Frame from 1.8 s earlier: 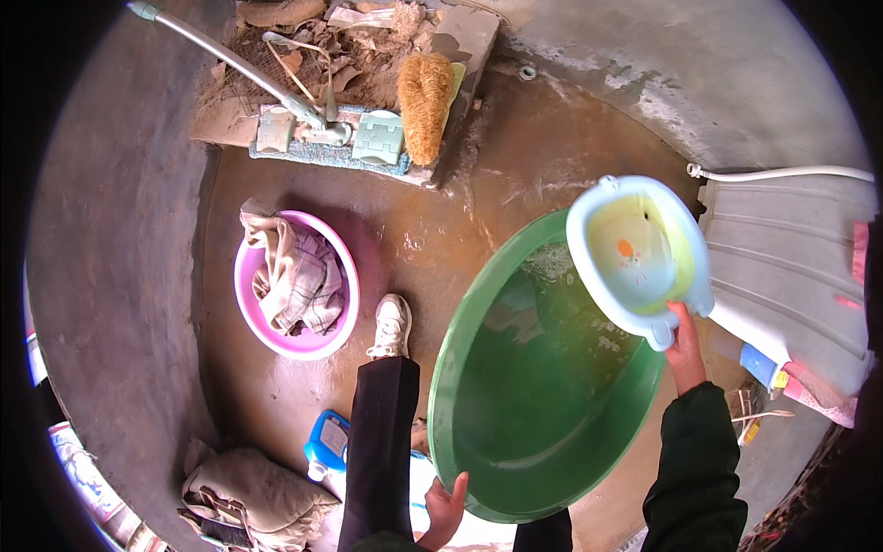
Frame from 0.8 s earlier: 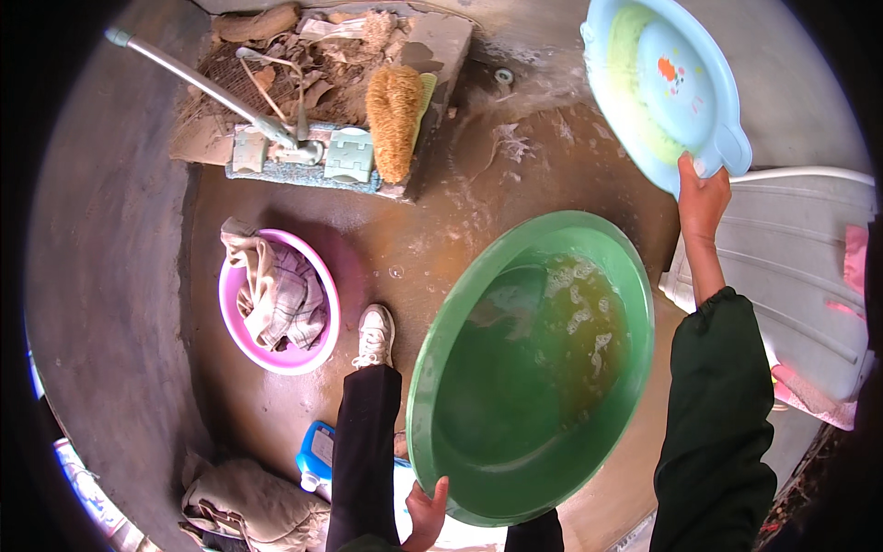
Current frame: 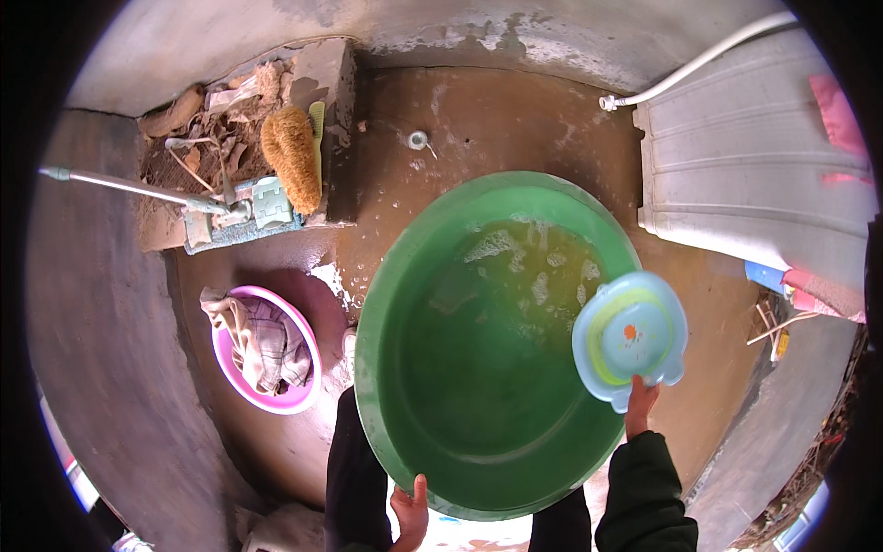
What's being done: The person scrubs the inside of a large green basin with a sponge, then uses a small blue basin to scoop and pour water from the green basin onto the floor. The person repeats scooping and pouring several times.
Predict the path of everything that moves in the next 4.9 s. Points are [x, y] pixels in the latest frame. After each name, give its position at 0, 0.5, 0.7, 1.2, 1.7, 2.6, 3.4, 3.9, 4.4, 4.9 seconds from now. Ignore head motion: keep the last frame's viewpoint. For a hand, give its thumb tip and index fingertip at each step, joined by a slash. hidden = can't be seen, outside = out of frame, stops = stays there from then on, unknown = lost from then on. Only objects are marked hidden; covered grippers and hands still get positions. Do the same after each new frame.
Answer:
large green basin: [497, 345] [490, 341] [491, 339] [489, 340] [488, 339] [508, 294] [568, 336] stops
small blue basin: [629, 338] [597, 352] [579, 317] [536, 275] [546, 313] [616, 389] [664, 439] [623, 515] [616, 541] outside
left hand: [421, 478]/[418, 472] [407, 474]/[400, 467] [402, 473]/[398, 467] [386, 464]/[383, 458] [372, 456]/[371, 451] [372, 359]/[377, 360] [437, 431]/[424, 421] [653, 488]/[643, 480] [673, 487]/[666, 478] [716, 486]/[712, 478]
right hand: [634, 376]/[648, 364] [587, 374]/[596, 379] [565, 336]/[568, 344] [538, 318]/[536, 311] [559, 368]/[556, 355] [620, 441]/[618, 427] [646, 483]/[642, 470] [602, 544]/[599, 535] outside outside

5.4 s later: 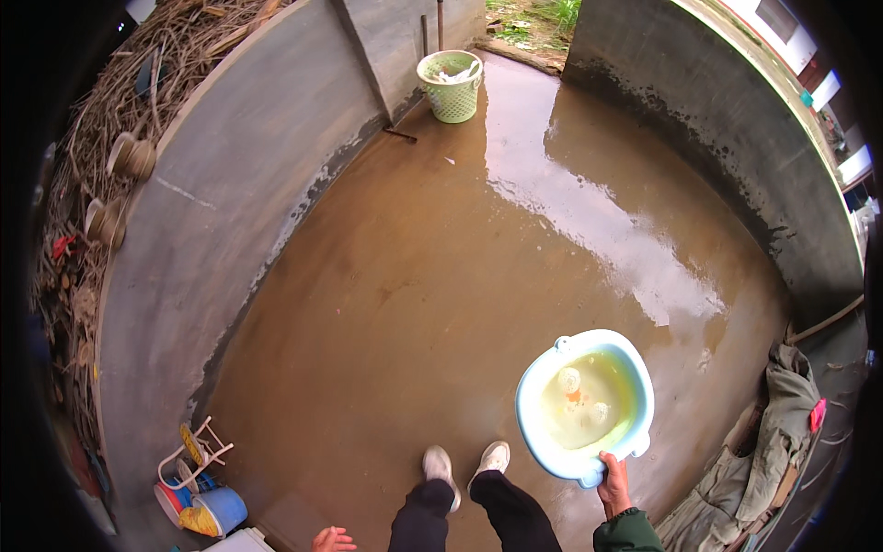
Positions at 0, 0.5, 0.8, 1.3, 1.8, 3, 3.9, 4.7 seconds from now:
small blue basin: [585, 404] [635, 260] [641, 204] [608, 118] [578, 81] [573, 78] [463, 105] [547, 79]
green perforated wastebasket: [451, 86] [451, 86] [451, 86] [451, 86] [451, 86] [463, 144] [466, 172] [468, 167]
left hand: [332, 531]/[342, 531] [332, 437]/[340, 454] [365, 311]/[375, 326] [447, 144]/[454, 159] [456, 91]/[457, 114] [489, 170]/[492, 178] [525, 205]/[524, 204] [521, 197]/[521, 198]
right hand: [604, 456]/[604, 443] [648, 302]/[642, 298] [658, 236]/[653, 237] [633, 129]/[629, 135] [598, 83]/[597, 93] [597, 72]/[597, 80] [489, 92]/[487, 100] [569, 70]/[568, 77]

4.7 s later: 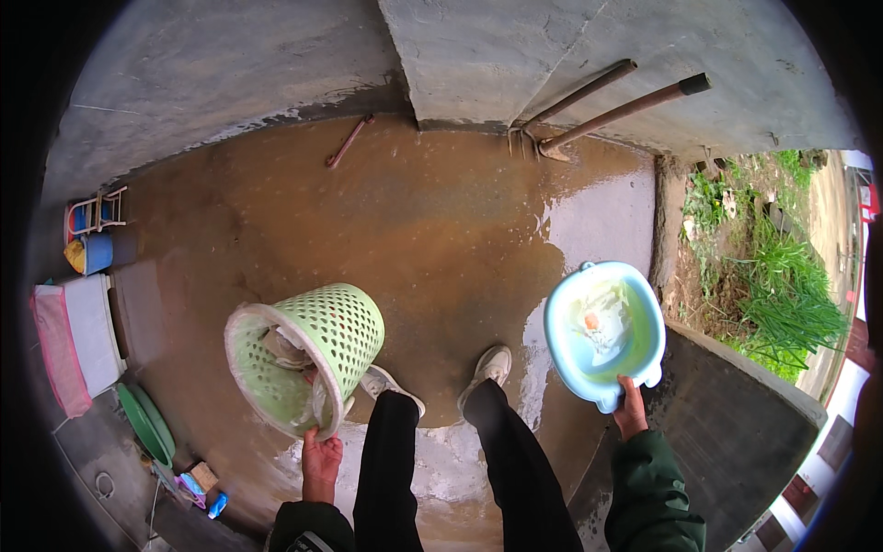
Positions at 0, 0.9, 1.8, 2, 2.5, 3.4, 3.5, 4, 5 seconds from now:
small blue basin: [604, 333] [595, 350] [478, 235] [535, 277] [464, 263] [579, 319] [581, 319] [545, 297] [429, 341]
green perforated wastebasket: [301, 359] [276, 392] [267, 418] [267, 417] [265, 421] [362, 179] [365, 173] [374, 153] [374, 153]
left hand: [312, 425]/[319, 420] [300, 452]/[306, 449] [301, 472]/[306, 467] [301, 471]/[306, 465] [294, 475]/[299, 469] [351, 249]/[359, 250] [359, 227]/[367, 230] [378, 240]/[380, 250] [405, 400]/[402, 396]
right hand: [622, 377]/[619, 364] [617, 376]/[616, 367] [523, 261]/[523, 253] [574, 304]/[573, 294] [489, 273]/[508, 261] [606, 348]/[604, 344] [608, 349]/[606, 346] [577, 330]/[574, 327] [621, 63]/[628, 79]

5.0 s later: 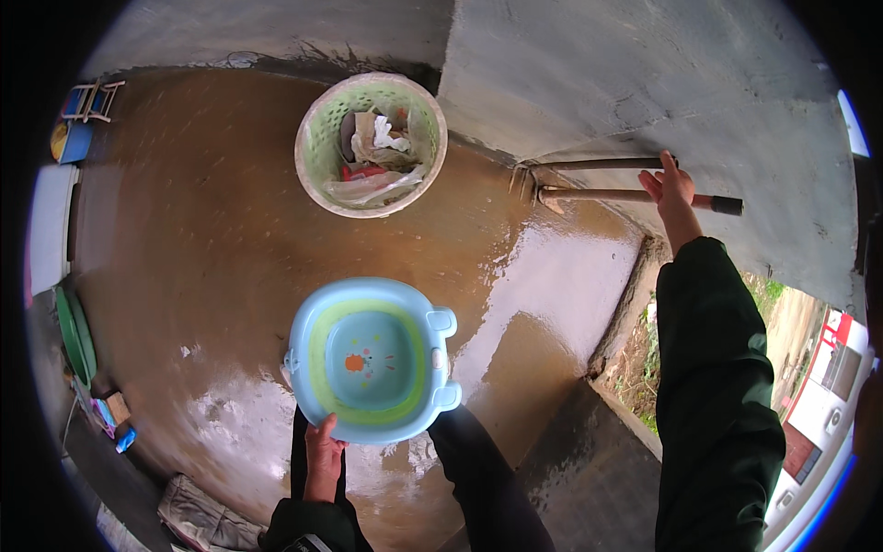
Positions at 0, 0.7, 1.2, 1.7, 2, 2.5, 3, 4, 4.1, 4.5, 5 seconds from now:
small blue basin: [368, 360] [347, 354] [353, 350] [350, 347] [347, 350] [346, 353] [340, 355] stops
three-pronged hand rake: [593, 164] [558, 245] [557, 247] [555, 197] [566, 197] [585, 174] [565, 164] stops
left hand: [332, 415]/[329, 407] [314, 412]/[311, 404] [319, 408]/[315, 399] [317, 408]/[313, 400] [316, 412]/[310, 402] [314, 416]/[310, 406] [312, 418]/[308, 407] stops
right hand: [662, 150]/[660, 166] [614, 305]/[619, 298] [624, 304]/[628, 296] [624, 216]/[626, 215] [628, 195]/[631, 203] [641, 153]/[648, 172] [609, 160]/[608, 148] [602, 149]/[609, 145] [602, 149]/[609, 145] [610, 150]/[615, 147] [610, 140]/[623, 142]

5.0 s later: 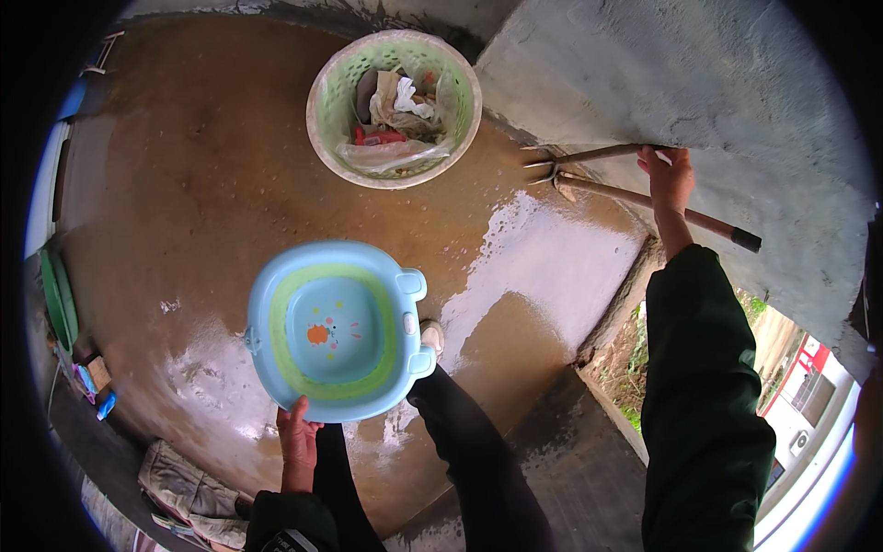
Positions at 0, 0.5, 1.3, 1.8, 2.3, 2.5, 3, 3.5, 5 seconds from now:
small blue basin: [335, 331] [333, 328] [330, 334] [329, 336] [323, 369] [280, 384] [147, 350] [92, 251] [44, 256]
left hand: [302, 398]/[297, 386] [299, 396]/[295, 386] [300, 402]/[295, 391] [300, 406]/[295, 393] [295, 427]/[295, 416] [260, 439]/[263, 429] [150, 445]/[154, 425] [103, 411]/[106, 401] [63, 382]/[66, 378]
right hand: [646, 144]/[657, 148] [631, 163]/[640, 150] [627, 160]/[638, 147] [631, 170]/[648, 164] [429, 373]/[428, 358] [327, 407]/[337, 389] [152, 365]/[165, 346] [84, 261]/[95, 246] unknown

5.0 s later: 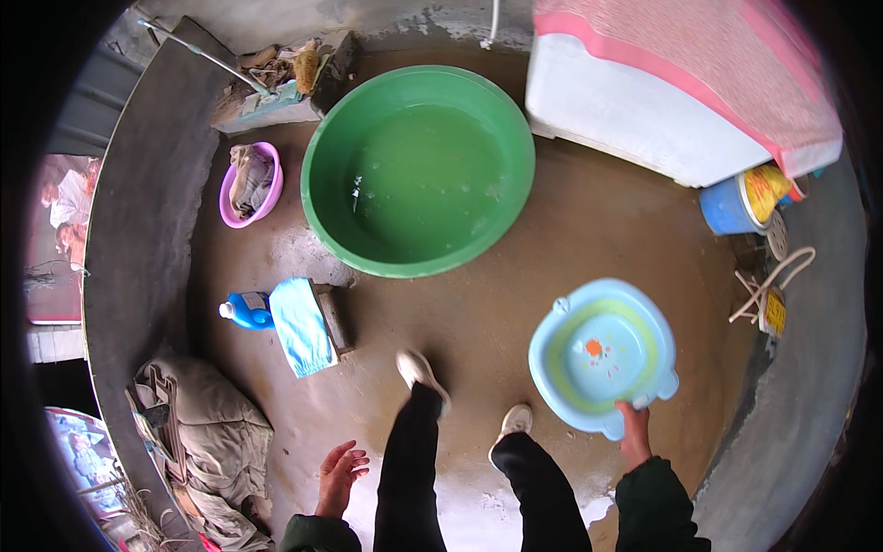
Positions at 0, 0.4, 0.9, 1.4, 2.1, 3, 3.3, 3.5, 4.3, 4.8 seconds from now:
large green basin: [418, 171] [418, 171] [413, 176] [404, 176] [376, 162] [382, 162] [386, 171] [396, 183] [434, 198] [434, 198]
small blue basin: [603, 355] [505, 225] [467, 191] [459, 218] [410, 246] [473, 134] [478, 196] [463, 198] [542, 236] [602, 453]
left hand: [348, 452]/[353, 441] [313, 329]/[320, 328] [353, 265]/[356, 273] [339, 275]/[337, 282] [271, 236]/[267, 236] [260, 189]/[257, 195] [259, 203]/[257, 209] [266, 232]/[265, 238] [331, 282]/[329, 296] [504, 377]/[502, 360]
right hand: [618, 403]/[625, 388] [522, 264]/[531, 258] [487, 215]/[493, 216] [479, 239]/[485, 242] [422, 276]/[425, 282] [506, 150]/[507, 131] [497, 212]/[501, 213] [486, 215]/[489, 218] [548, 287]/[548, 284] [575, 495]/[574, 485]

